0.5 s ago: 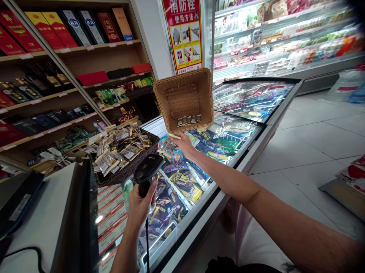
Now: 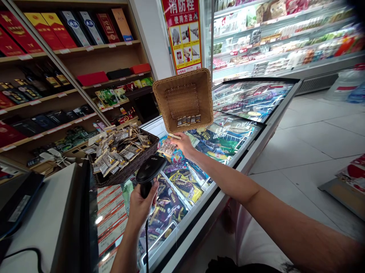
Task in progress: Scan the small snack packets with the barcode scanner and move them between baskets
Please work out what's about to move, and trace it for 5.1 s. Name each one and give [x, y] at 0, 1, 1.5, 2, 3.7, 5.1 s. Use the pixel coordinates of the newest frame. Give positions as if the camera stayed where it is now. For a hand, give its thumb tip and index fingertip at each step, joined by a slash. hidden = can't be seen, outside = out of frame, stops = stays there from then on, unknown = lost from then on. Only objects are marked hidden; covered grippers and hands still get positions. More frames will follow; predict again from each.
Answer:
black handheld barcode scanner: [149, 171] [153, 172] [150, 171] [143, 173] [153, 172] [140, 171]
small clear-and-gold snack packet: [168, 147] [173, 140] hidden hidden hidden hidden
left hand: [158, 183]/[152, 191] [160, 183]/[154, 192] [160, 183]/[153, 193] [153, 181]/[149, 187] [160, 184]/[155, 189] [151, 180]/[148, 188]
right hand: [169, 139]/[172, 136] [174, 133]/[176, 131] unknown

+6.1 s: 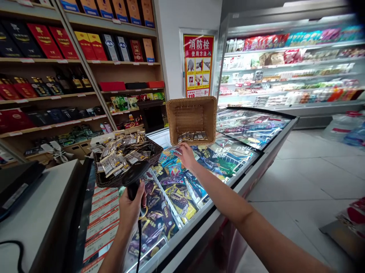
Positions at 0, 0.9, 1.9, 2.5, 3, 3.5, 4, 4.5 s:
black handheld barcode scanner: [136, 174] [153, 177] [154, 177] [151, 177] [151, 176] [139, 175] [124, 175] [146, 174]
small clear-and-gold snack packet: hidden hidden hidden hidden hidden hidden [139, 146] [177, 151]
left hand: [146, 181]/[142, 189] [159, 188]/[152, 194] [160, 190]/[151, 199] [159, 187]/[151, 197] [158, 187]/[151, 197] [147, 183]/[144, 189] [137, 180]/[133, 188] [154, 185]/[149, 191]
right hand: [178, 146]/[179, 146] [175, 148]/[179, 145] [171, 149]/[175, 147] [176, 149]/[178, 149] unknown

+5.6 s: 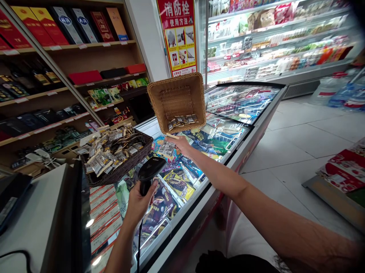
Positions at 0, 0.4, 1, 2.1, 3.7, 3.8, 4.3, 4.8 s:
black handheld barcode scanner: [151, 171] [150, 170] [149, 171] [130, 170] [124, 170] [124, 170] [127, 169] [132, 168]
left hand: [158, 183]/[151, 190] [157, 181]/[151, 189] [158, 182]/[151, 188] [138, 178]/[136, 179] [134, 177]/[129, 180] [135, 177]/[130, 180] [137, 177]/[131, 181] [142, 177]/[137, 181]
right hand: [164, 139]/[168, 140] [164, 139]/[169, 140] [164, 138]/[168, 141] [160, 131]/[161, 130] [161, 150]/[166, 143] [162, 148]/[167, 143] [163, 142]/[168, 139] unknown

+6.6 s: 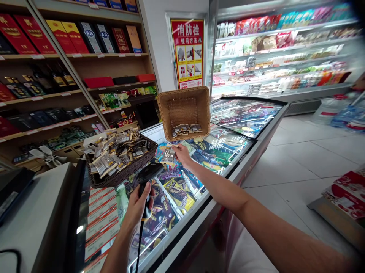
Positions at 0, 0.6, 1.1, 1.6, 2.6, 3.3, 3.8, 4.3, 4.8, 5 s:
black handheld barcode scanner: [149, 174] [142, 175] [132, 175] [68, 194] [152, 176] [154, 175] [154, 175] [153, 175] [146, 175] [122, 173]
small clear-and-gold snack packet: [169, 152] [176, 139] [177, 134] [177, 134] [177, 134] [177, 134] [177, 134] [177, 134] hidden hidden
small clear-and-gold snack packet: hidden hidden hidden [104, 164] [173, 155] [174, 155] [174, 155] [181, 143] [175, 135] [175, 135]
left hand: [151, 182]/[151, 192] [146, 182]/[147, 191] [136, 182]/[141, 189] [79, 194]/[90, 196] [155, 184]/[153, 193] [157, 185]/[154, 194] [156, 184]/[154, 195] [155, 185]/[154, 197] [150, 182]/[150, 191] [130, 180]/[132, 188]
right hand: [170, 145]/[175, 150] [177, 135]/[180, 138] [158, 148]/[157, 146] [104, 172]/[113, 165] [171, 147]/[176, 149] [172, 145]/[176, 148] [172, 147]/[176, 149] [182, 138]/[184, 139] [177, 147]/[179, 145] [162, 151]/[161, 150]

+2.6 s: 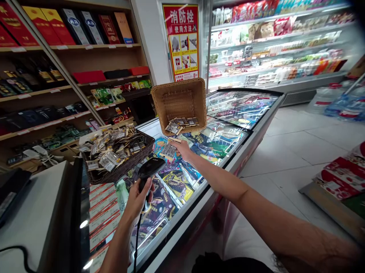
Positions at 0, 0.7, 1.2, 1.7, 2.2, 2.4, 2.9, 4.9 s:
black handheld barcode scanner: [150, 170] [152, 169] [152, 169] [150, 170] [143, 169] [119, 169] [73, 185] [150, 169]
small clear-and-gold snack packet: [170, 149] [171, 149] [171, 149] [177, 137] [172, 130] [172, 130] [172, 130] hidden
left hand: [153, 177]/[152, 186] [155, 178]/[153, 187] [154, 178]/[153, 188] [153, 179]/[153, 190] [147, 176]/[148, 185] [127, 174]/[130, 183] [83, 184]/[93, 190] [152, 178]/[152, 188]
right hand: [168, 142]/[172, 143] [168, 140]/[173, 142] [168, 141]/[173, 143] [178, 132]/[181, 133] [174, 142]/[176, 139] [159, 145]/[158, 145] [110, 169]/[118, 162] unknown

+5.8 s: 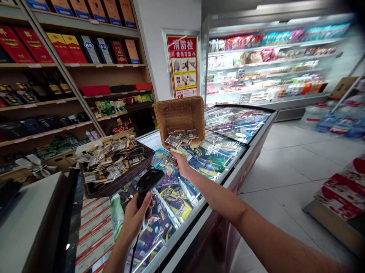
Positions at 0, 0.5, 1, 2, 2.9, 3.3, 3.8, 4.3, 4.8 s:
black handheld barcode scanner: [149, 182] [148, 182] [145, 182] [114, 183] [138, 180] [150, 181] [151, 181] [152, 182] [148, 182]
small clear-and-gold snack packet: [170, 159] [175, 156] [179, 147] hidden hidden hidden hidden hidden hidden
small clear-and-gold snack packet: hidden hidden hidden [132, 152] [169, 157] [171, 161] [172, 161] [173, 161] [172, 156]
left hand: [152, 190]/[151, 203] [152, 191]/[152, 203] [149, 191]/[148, 202] [122, 187]/[124, 195] [141, 188]/[141, 196] [151, 191]/[147, 202] [152, 192]/[151, 203] [153, 192]/[151, 203] [149, 191]/[149, 205]
right hand: [170, 150]/[173, 155] [176, 150]/[178, 151] [176, 150]/[177, 149] [133, 163]/[135, 150] [172, 150]/[174, 153] [174, 150]/[172, 151] stops

